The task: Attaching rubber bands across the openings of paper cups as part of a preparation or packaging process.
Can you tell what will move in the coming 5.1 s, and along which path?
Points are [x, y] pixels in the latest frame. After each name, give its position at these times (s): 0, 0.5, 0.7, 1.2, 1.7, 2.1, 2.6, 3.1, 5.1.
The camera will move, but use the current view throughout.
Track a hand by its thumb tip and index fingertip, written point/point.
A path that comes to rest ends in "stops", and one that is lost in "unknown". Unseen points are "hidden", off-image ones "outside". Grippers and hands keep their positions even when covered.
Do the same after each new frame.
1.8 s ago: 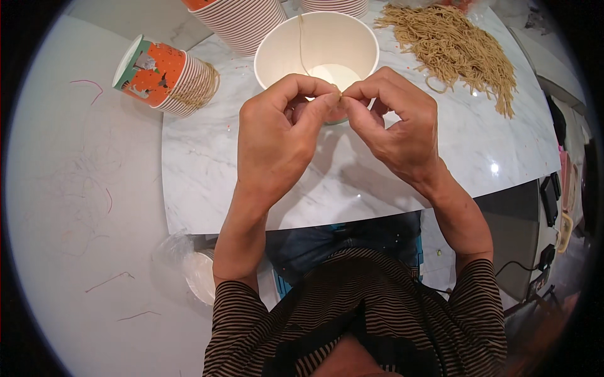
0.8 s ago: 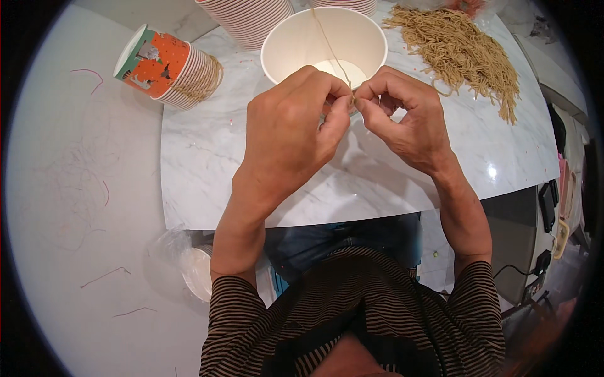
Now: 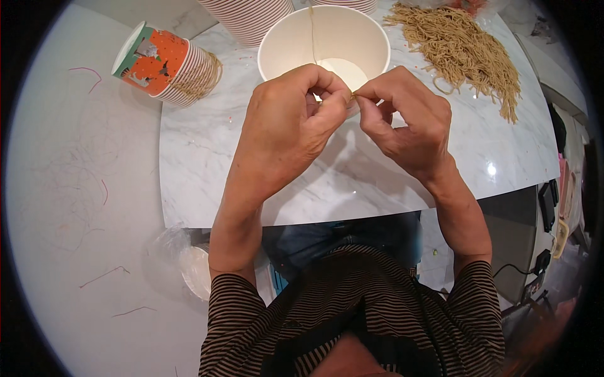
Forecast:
tan twine string: [316, 60] [341, 74] [335, 74] [329, 68] [353, 78] [345, 79] [336, 71] [346, 77] [348, 79]
left hand: [340, 95]/[338, 98] [342, 94]/[339, 97] [339, 96]/[336, 97] [344, 98]/[339, 99] [345, 102]/[341, 98] [344, 103]/[341, 101] [352, 99]/[343, 104] [340, 97]/[341, 99] [344, 98]/[343, 100]

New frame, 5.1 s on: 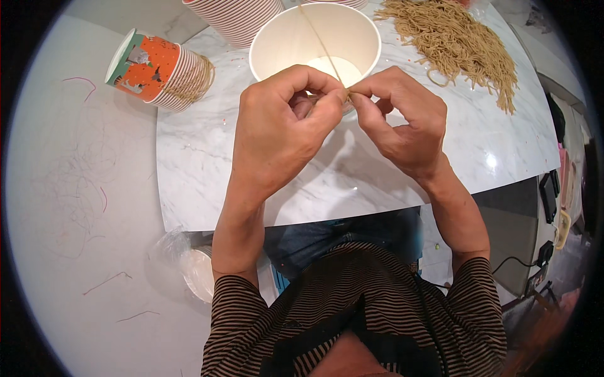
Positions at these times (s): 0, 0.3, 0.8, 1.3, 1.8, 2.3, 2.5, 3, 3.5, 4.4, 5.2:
left hand: [334, 96]/[333, 98] [330, 96]/[328, 97] [327, 90]/[325, 90] [315, 71]/[313, 75] [325, 85]/[327, 80] [325, 80]/[323, 83] [327, 79]/[325, 84] [328, 81]/[326, 83] [326, 82]/[325, 82] stops
right hand: [362, 97]/[359, 91] [365, 97]/[367, 95] [355, 84]/[340, 70] [350, 71]/[349, 73] [353, 68]/[354, 72] [352, 76]/[349, 67] [352, 77]/[354, 70] [349, 79]/[354, 69] [357, 76]/[358, 67] [349, 81]/[352, 74] [351, 82]/[353, 77]

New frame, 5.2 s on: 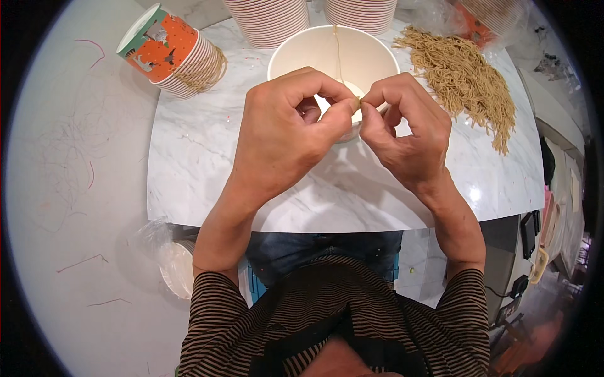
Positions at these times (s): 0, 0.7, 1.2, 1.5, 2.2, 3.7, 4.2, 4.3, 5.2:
orange paper bucket with white inside: [335, 77] [322, 72] [329, 76] stops
left hand: [345, 106]/[343, 105] [340, 107]/[341, 100] [334, 107]/[336, 104] [345, 112]/[341, 107] [339, 110]/[337, 108] [341, 98]/[336, 96] [346, 106]/[341, 98] [343, 105]/[339, 103] [334, 111]/[334, 107]

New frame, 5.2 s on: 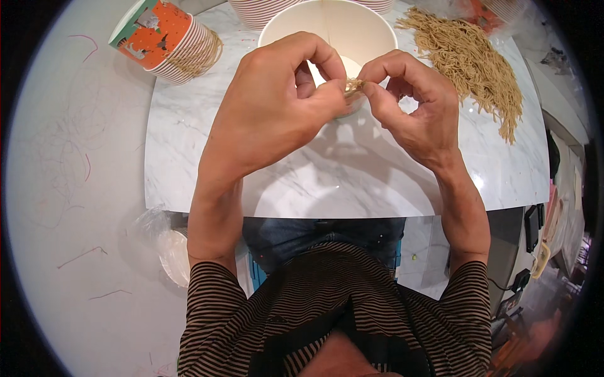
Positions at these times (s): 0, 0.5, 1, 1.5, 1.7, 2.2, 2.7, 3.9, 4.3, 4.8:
orange paper bucket with white inside: [330, 52] [331, 53] [327, 53] [326, 54] [326, 55] [334, 53] [334, 52] [340, 51] [333, 51] [325, 69]
tan twine string: [353, 86] [352, 87] [352, 85] [360, 79] [355, 76] [369, 67] [367, 67] [364, 65] [369, 67] [362, 73]
left hand: [332, 89]/[332, 84] [335, 88]/[332, 84] [331, 83]/[332, 80] [341, 80]/[340, 80] [341, 74]/[340, 72] [346, 68]/[343, 52] [347, 71]/[348, 61] [345, 58]/[344, 56] [362, 77]/[353, 46] [349, 77]/[348, 56]
right hand: [368, 89]/[369, 83] [361, 90]/[367, 85] [370, 90]/[366, 84] [381, 73]/[378, 69] [377, 70]/[375, 49] [385, 63]/[383, 35] [382, 62]/[379, 38] [384, 63]/[376, 42] [387, 54]/[379, 37] [384, 69]/[377, 53]

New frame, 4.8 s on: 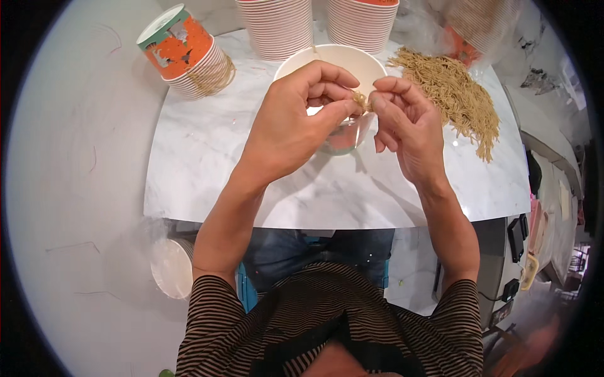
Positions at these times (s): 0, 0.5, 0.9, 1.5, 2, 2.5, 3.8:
orange paper bucket with white inside: [333, 96] [333, 123] [331, 123] [331, 112] [331, 113] [322, 109] [321, 115]
tan twine string: [361, 101] [360, 144] [359, 137] [362, 130] [362, 128] [357, 124] [370, 102]
left hand: [352, 103]/[351, 87] [353, 143]/[353, 125] [347, 143]/[349, 124] [344, 137]/[346, 120] [348, 129]/[346, 128] [336, 126]/[332, 127] [306, 92]/[317, 93]
right hand: [378, 98]/[372, 86] [368, 139]/[366, 135] [380, 130]/[377, 119] [378, 122]/[381, 93] [380, 131]/[376, 108] [371, 121]/[367, 119] [393, 116]/[375, 102]

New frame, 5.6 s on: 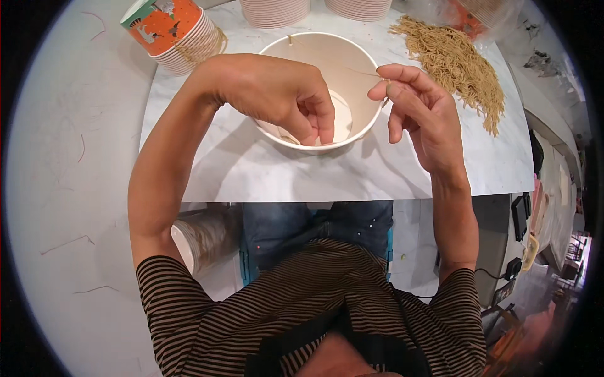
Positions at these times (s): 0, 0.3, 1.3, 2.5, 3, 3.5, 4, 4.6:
orange paper bucket with white inside: [319, 90] [318, 95] [309, 108] [313, 114] [323, 84] [311, 74] [295, 70] [300, 56]
tan twine string: [385, 80] [381, 78] [372, 77] [377, 89] [384, 77] [294, 83] [271, 61] [295, 17]
left hand: [305, 143]/[322, 140] [317, 139]/[333, 137] [324, 143]/[329, 151] [335, 152]/[327, 155] [297, 109]/[289, 107] [260, 51]/[257, 51] [243, 9]/[236, 9] [295, 39]/[287, 31]
right hand: [393, 85]/[376, 73] [391, 86]/[375, 73] [391, 89]/[376, 77] [369, 150]/[371, 115] [416, 120]/[391, 81] [391, 90]/[385, 67] [280, 66]/[274, 64] [294, 20]/[290, 30]

